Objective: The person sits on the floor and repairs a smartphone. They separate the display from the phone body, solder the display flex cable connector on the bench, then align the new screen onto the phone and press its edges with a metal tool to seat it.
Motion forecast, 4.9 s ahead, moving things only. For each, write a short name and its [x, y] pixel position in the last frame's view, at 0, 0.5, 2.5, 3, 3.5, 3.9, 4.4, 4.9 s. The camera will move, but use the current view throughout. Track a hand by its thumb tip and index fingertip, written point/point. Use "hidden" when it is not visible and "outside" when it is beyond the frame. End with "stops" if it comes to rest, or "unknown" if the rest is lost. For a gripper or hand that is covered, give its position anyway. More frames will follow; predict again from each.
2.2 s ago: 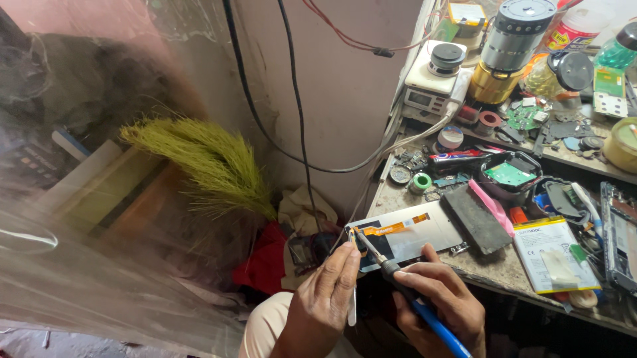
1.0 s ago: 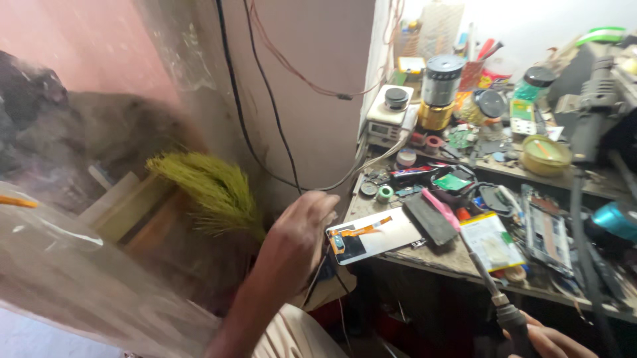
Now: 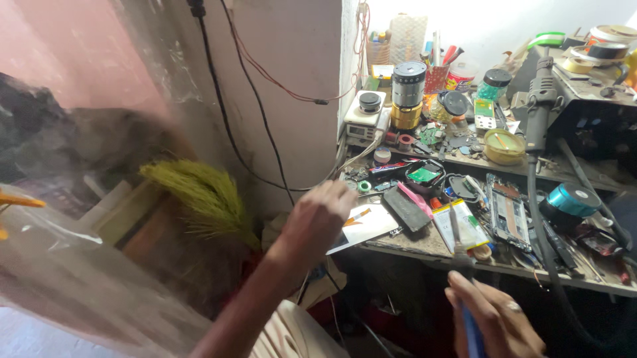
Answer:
blue-handled soldering iron: [464, 276] [323, 221] hidden hidden hidden hidden hidden hidden
phone display with orange flex cable: [362, 226] [362, 226] [362, 226] [362, 226] [362, 226] [357, 229] [338, 246] outside
left hand: [342, 212]/[349, 206] [278, 313]/[259, 288] unknown
right hand: [463, 304]/[469, 275] [330, 241]/[333, 212] unknown

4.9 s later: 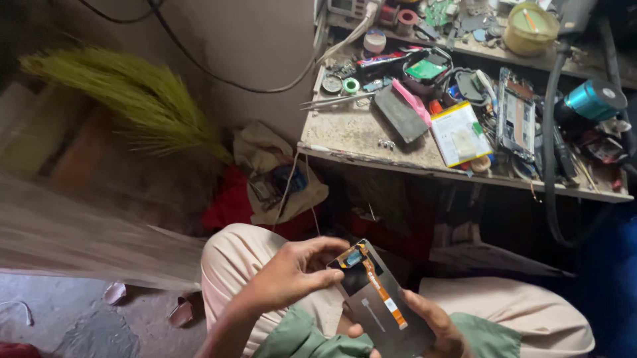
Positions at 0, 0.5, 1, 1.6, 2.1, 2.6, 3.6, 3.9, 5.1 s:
phone display with orange flex cable: [383, 303] [380, 318] [379, 320] [375, 319] [374, 319] [373, 318] [368, 314] [370, 315] [370, 296]
left hand: [342, 279]/[348, 246] [370, 308]/[376, 274] [374, 296]/[370, 276] [362, 280]/[358, 272] [367, 288]/[362, 272] [365, 287]/[362, 270] [351, 265]/[347, 256] [357, 273]/[352, 262] [345, 249]/[352, 239]
right hand: [411, 288]/[370, 282] [406, 307]/[362, 297] [406, 307]/[365, 289] [405, 316]/[363, 297] [403, 315]/[360, 296] [404, 320]/[361, 296] [399, 323]/[355, 299] [400, 318]/[357, 289] [391, 302]/[362, 272]

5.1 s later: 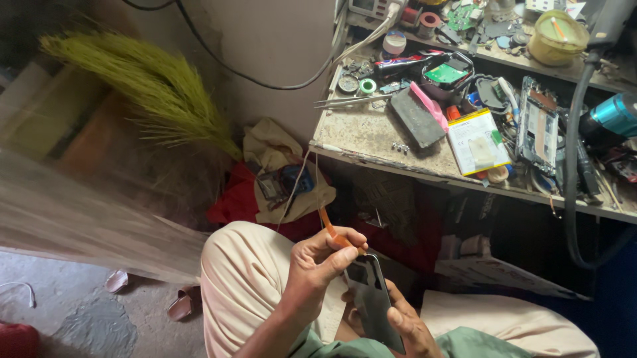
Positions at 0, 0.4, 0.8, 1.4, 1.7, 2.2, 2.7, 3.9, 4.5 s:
phone display with orange flex cable: [373, 303] [376, 298] [375, 297] [373, 300] [373, 302] [368, 303] [346, 339] [338, 354] [336, 354]
left hand: [351, 253]/[358, 243] [365, 264]/[358, 252] [362, 258]/[359, 252] [366, 258]/[359, 247] [370, 259]/[362, 249] [355, 257]/[351, 246] [339, 282]/[343, 268] [344, 296]/[337, 288] [343, 295]/[337, 286]
right hand: [394, 312]/[366, 279] [393, 303]/[370, 273] [393, 302]/[371, 272] [392, 298]/[371, 271] [392, 298]/[374, 270] [390, 298]/[361, 270] [370, 313]/[356, 298] [359, 299]/[355, 290] [357, 303]/[359, 292]

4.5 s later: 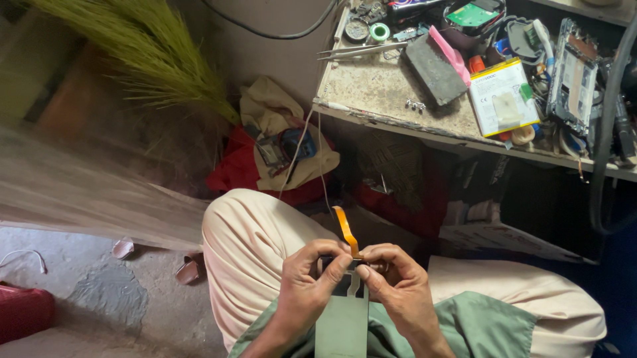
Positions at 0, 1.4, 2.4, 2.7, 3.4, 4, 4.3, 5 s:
left hand: [350, 263]/[344, 254] [358, 276]/[353, 266] [349, 271]/[345, 263] [347, 262]/[343, 265] [348, 261]/[344, 264] stops

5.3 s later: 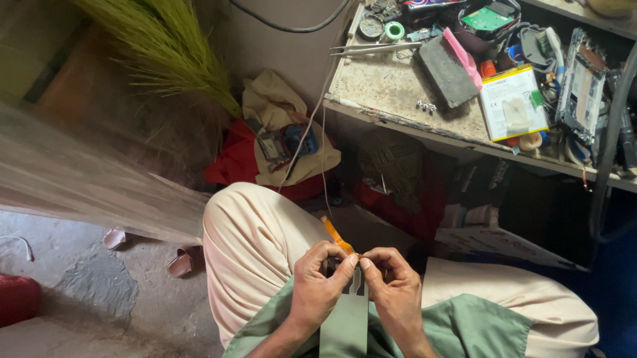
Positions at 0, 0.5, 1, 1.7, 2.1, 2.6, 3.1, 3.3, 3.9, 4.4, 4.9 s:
phone display with orange flex cable: [344, 319] [345, 309] [365, 298] [377, 289] [380, 290] [390, 304] [393, 308] [395, 317] [385, 333] stops
left hand: [354, 258]/[346, 264] [353, 258]/[348, 251] [351, 237]/[335, 218] [367, 242]/[372, 222] [376, 241]/[379, 227] [386, 260]/[389, 247] [390, 266]/[393, 254] [394, 278]/[394, 268] [386, 296]/[384, 284] stops
right hand: [363, 262]/[363, 259] [365, 277]/[371, 256] [393, 288]/[344, 290] [405, 285]/[358, 272] [408, 295]/[360, 269] [409, 294]/[364, 269] [412, 298]/[366, 270] [408, 295]/[371, 269] [403, 304]/[358, 291] [402, 304]/[361, 295] [403, 305]/[360, 299]

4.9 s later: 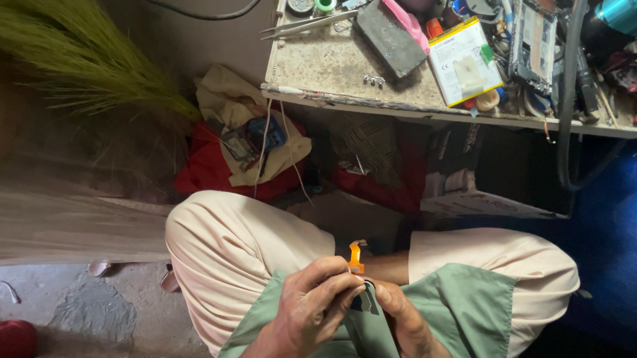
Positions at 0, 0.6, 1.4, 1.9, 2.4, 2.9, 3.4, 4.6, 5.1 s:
phone display with orange flex cable: [368, 325] [368, 326] [369, 324] [371, 320] [369, 289] [356, 279] [359, 284] [400, 265] [393, 257]
left hand: [363, 287]/[356, 278] [362, 288]/[355, 279] [363, 292]/[355, 280] [363, 299]/[353, 284] [364, 309]/[316, 236] [360, 293]/[317, 214] [355, 297]/[285, 206] [356, 293]/[312, 199] [317, 296]/[268, 193]
right hand: [384, 290]/[342, 289] [382, 291]/[341, 289] [386, 290]/[348, 290] [389, 294]/[350, 271] [378, 294]/[359, 251] [366, 298]/[369, 236] [376, 297]/[381, 227] [502, 288]/[502, 188] [517, 298]/[532, 209]

